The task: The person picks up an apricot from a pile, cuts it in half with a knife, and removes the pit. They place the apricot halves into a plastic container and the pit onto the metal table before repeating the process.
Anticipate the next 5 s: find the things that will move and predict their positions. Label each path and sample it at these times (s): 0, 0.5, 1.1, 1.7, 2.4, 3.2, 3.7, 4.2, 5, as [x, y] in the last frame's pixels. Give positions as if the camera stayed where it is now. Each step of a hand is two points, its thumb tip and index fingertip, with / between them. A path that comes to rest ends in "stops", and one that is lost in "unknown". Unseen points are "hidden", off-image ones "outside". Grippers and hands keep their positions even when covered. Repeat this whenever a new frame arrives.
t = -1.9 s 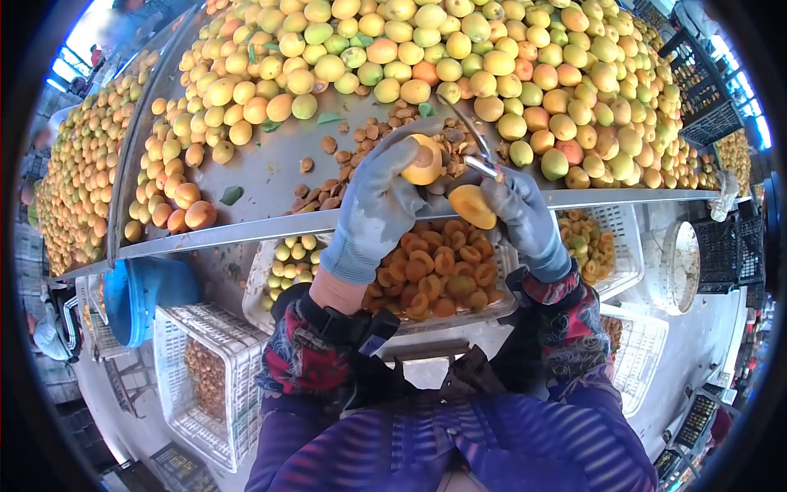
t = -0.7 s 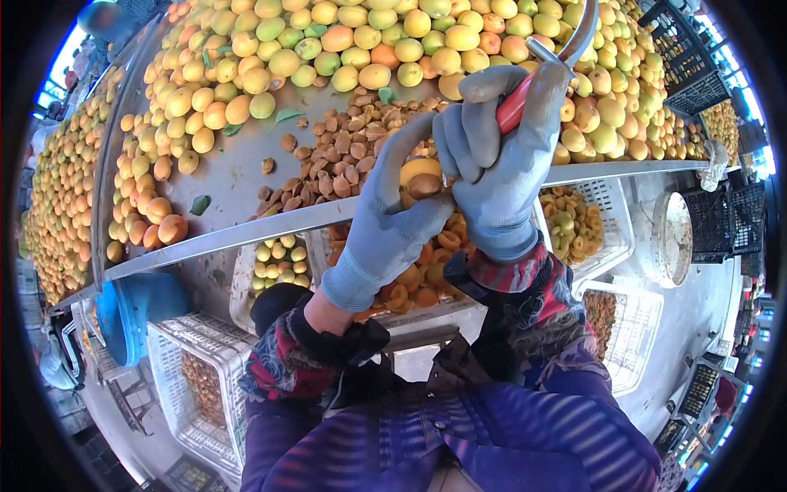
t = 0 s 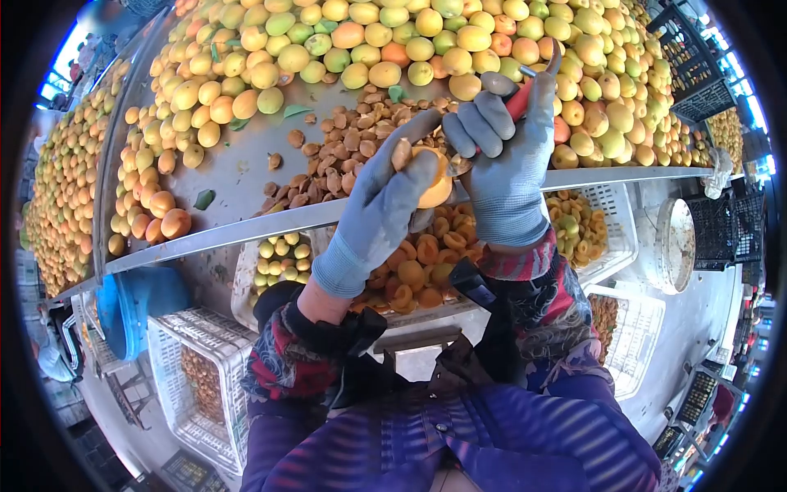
red-handled curved knife: [536, 77] [426, 114] [415, 124] [417, 129] [433, 190] [446, 135] [465, 119] [446, 135] [420, 129]
apricot half with pit: [430, 177] [400, 172] [397, 156] [397, 167] hidden hidden hidden hidden hidden
orange apricot: [223, 109] [223, 109] [223, 109] [223, 109] [223, 109] [219, 110] [227, 119] [323, 113] [372, 133]
left hand: [430, 171]/[432, 125] [328, 120]/[405, 121] [388, 159]/[386, 139] [369, 154]/[379, 140] [350, 151]/[352, 137] [219, 131]/[208, 97] [221, 125]/[213, 105] [299, 132]/[329, 67] [387, 159]/[385, 104]
right hand: [560, 83]/[496, 84] [404, 151]/[409, 139] [403, 152]/[429, 138] [406, 163]/[421, 147] [447, 212]/[443, 213] [439, 162]/[450, 174] [454, 144]/[449, 151] [461, 154]/[429, 174] [441, 153]/[426, 176]

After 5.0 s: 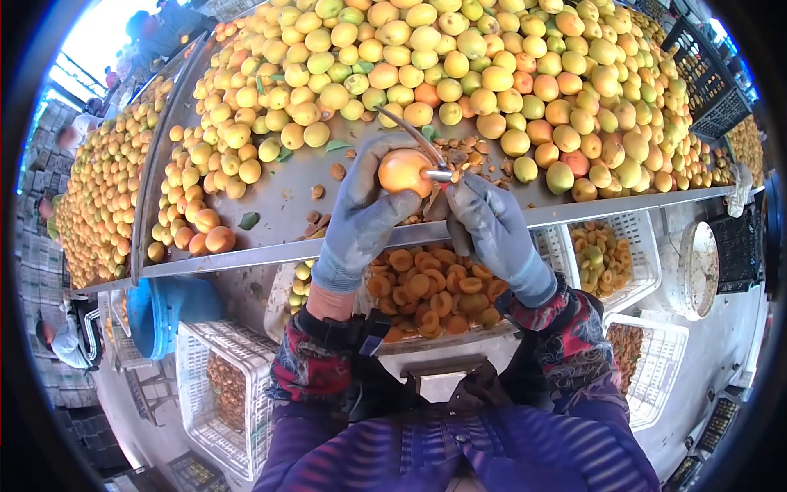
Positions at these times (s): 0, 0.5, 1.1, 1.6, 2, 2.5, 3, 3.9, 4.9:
red-handled curved knife: [445, 172] [429, 166] [442, 153] [424, 158] [461, 133] [420, 168] [419, 182] [412, 174] [409, 184]
orange apricot: [406, 173] [398, 169] [375, 148] [391, 160] [372, 150] [375, 152] [374, 156] [376, 149] [367, 160]
left hand: [417, 198]/[416, 150] [412, 184]/[407, 148] [371, 157]/[377, 114] [404, 177]/[401, 130] [382, 157]/[373, 127] [375, 165]/[379, 122] [383, 173]/[381, 128] [389, 166]/[370, 117] [371, 167]/[371, 130]
right hand: [462, 193]/[450, 212] [432, 182]/[418, 192] [462, 164]/[433, 202] [427, 173]/[423, 196] [448, 154]/[450, 160] [444, 177]/[420, 208] [432, 203]/[415, 191] [418, 199]/[413, 184] [422, 210]/[414, 189]

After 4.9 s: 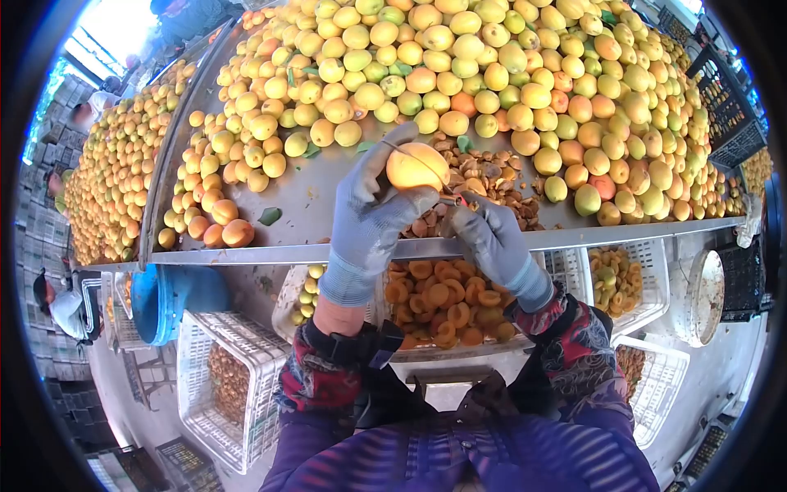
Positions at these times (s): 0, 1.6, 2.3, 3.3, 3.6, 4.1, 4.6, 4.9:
red-handled curved knife: [451, 197] [491, 151] [523, 149] [546, 157] [533, 168] [515, 173] [507, 199] [522, 221]
orange apricot: [417, 170] [464, 184] [503, 187] [530, 194] [517, 208] [503, 222] [497, 241] [483, 308]
left hand: [424, 179]/[423, 139] [471, 202]/[459, 147] [412, 182]/[451, 177] [485, 284]/[494, 232] [480, 236]/[480, 190] [491, 231]/[491, 200] [422, 181]/[420, 158] [408, 184]/[401, 164]
right hand: [463, 224]/[455, 202] [486, 183]/[471, 164] [527, 192]/[501, 176] [559, 196]/[528, 194] [542, 196]/[504, 214] [528, 200]/[482, 206] [510, 245]/[486, 226] [518, 259]/[509, 248]

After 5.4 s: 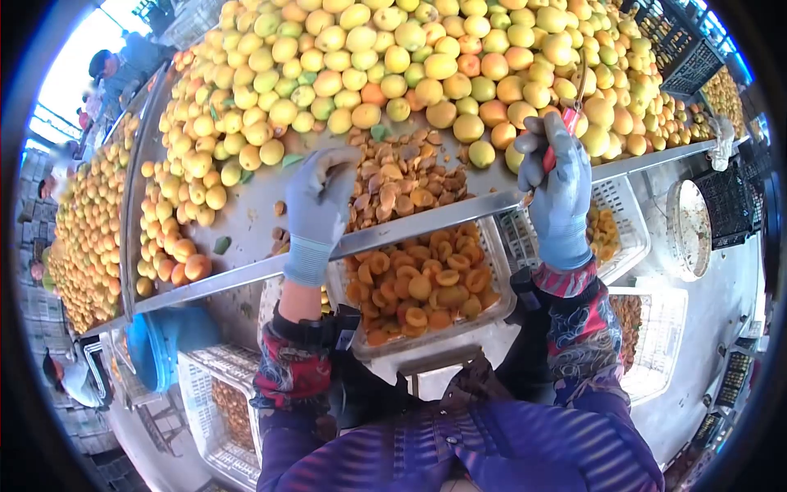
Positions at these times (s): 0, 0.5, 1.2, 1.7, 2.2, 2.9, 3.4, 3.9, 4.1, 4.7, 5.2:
red-handled curved knife: [573, 111] [577, 108] [526, 110] [519, 119] [492, 128] [498, 119] [494, 119] [403, 158] [392, 170] [390, 157] [363, 192]
yellow apricot: [339, 121] [339, 121] [332, 115] [221, 232] hidden hidden hidden hidden hidden hidden hidden
yellow-orange apricot: [365, 116] [365, 116] [365, 116] [365, 116] [365, 116] [366, 115] [342, 112] [326, 158] [329, 162] [255, 166] [331, 166]
green leaf: [379, 132] [379, 132] [379, 132] [379, 132] [379, 132] [379, 132] [350, 95] [355, 237] stops
left hand: [347, 172]/[350, 156] [322, 141]/[323, 131] [323, 114]/[331, 103] [197, 243]/[224, 198] [259, 341]/[254, 329] [360, 129]/[352, 110] [334, 111]/[336, 90] [333, 172]/[317, 137] [339, 175]/[321, 141] [237, 174]/[247, 148] [314, 182]/[317, 138]
right hand: [560, 123]/[528, 127] [563, 127]/[537, 133] [517, 132]/[496, 143] [519, 141]/[487, 143] [493, 143]/[470, 151] [494, 144]/[472, 155] [494, 142]/[470, 149] [420, 173]/[413, 188] [397, 186]/[392, 204] [382, 193]/[374, 195] [374, 203]/[366, 225]

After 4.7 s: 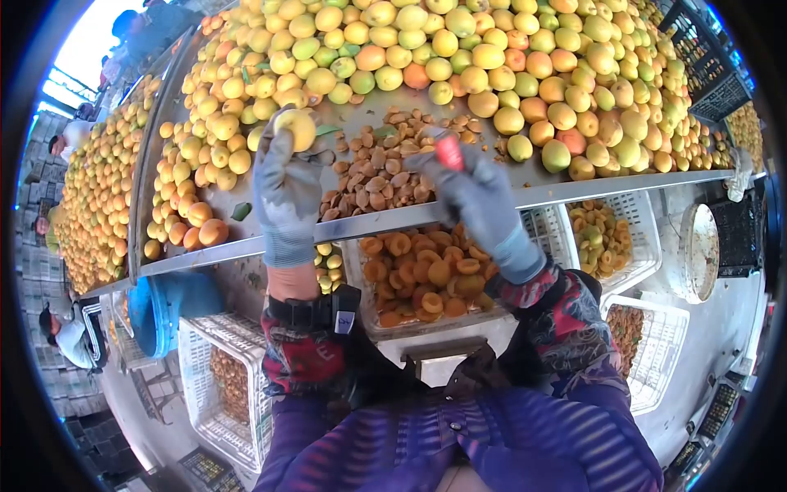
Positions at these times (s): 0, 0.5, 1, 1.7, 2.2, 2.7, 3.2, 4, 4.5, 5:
red-handled curved knife: [443, 138] [416, 169] [416, 170] [416, 168] [420, 169] [420, 169] [421, 173] [412, 180] [463, 132] [448, 119]
yellow-orange apricot: [294, 130] [379, 139] [383, 143] [385, 141] [386, 139] [383, 140] [386, 144] [374, 144] [393, 145] [418, 158]
left hand: [278, 135]/[289, 111] [368, 152]/[371, 108] [378, 155]/[374, 114] [397, 160]/[371, 111] [387, 157]/[377, 115] [375, 156]/[384, 121] [375, 158]/[381, 122] [382, 158]/[359, 110] [402, 161]/[383, 109] [417, 163]/[419, 124]
right hand: [432, 173]/[421, 174] [429, 181]/[413, 203] [419, 194]/[413, 174] [416, 192]/[415, 192] [419, 189]/[421, 197] [419, 191]/[418, 197] [419, 192]/[427, 203] [422, 193]/[416, 227] [457, 161]/[435, 183] [431, 149]/[427, 143]

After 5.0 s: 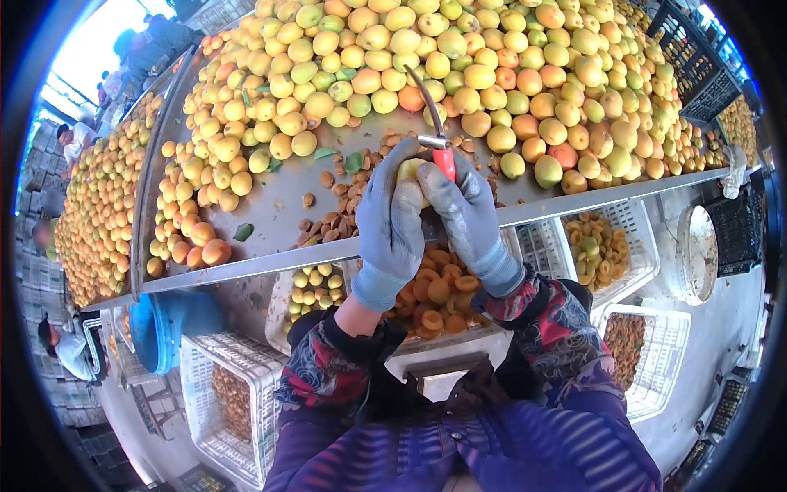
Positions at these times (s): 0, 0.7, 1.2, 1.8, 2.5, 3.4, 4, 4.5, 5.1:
red-handled curved knife: [440, 143] [457, 136] [440, 142] [456, 141] [448, 142] [435, 164] [430, 185] [411, 187] [428, 147]
yellow-orange apricot: [413, 180] [419, 185] [412, 186] [428, 194] [415, 196] [416, 198] [405, 201] [394, 199] [411, 174]
left hand: [412, 185]/[412, 148] [374, 165]/[423, 182] [425, 192]/[417, 164] [435, 200]/[429, 168] [390, 184]/[412, 180] [400, 182]/[401, 177] [413, 211]/[407, 186] [413, 206]/[407, 179] [379, 177]/[388, 161]
right hand: [425, 172]/[421, 165] [444, 163]/[428, 185] [447, 171]/[430, 185] [461, 168]/[441, 187] [433, 183]/[422, 186] [415, 225]/[425, 196] [414, 232]/[430, 200] [416, 222]/[428, 189] [419, 185]/[431, 177]

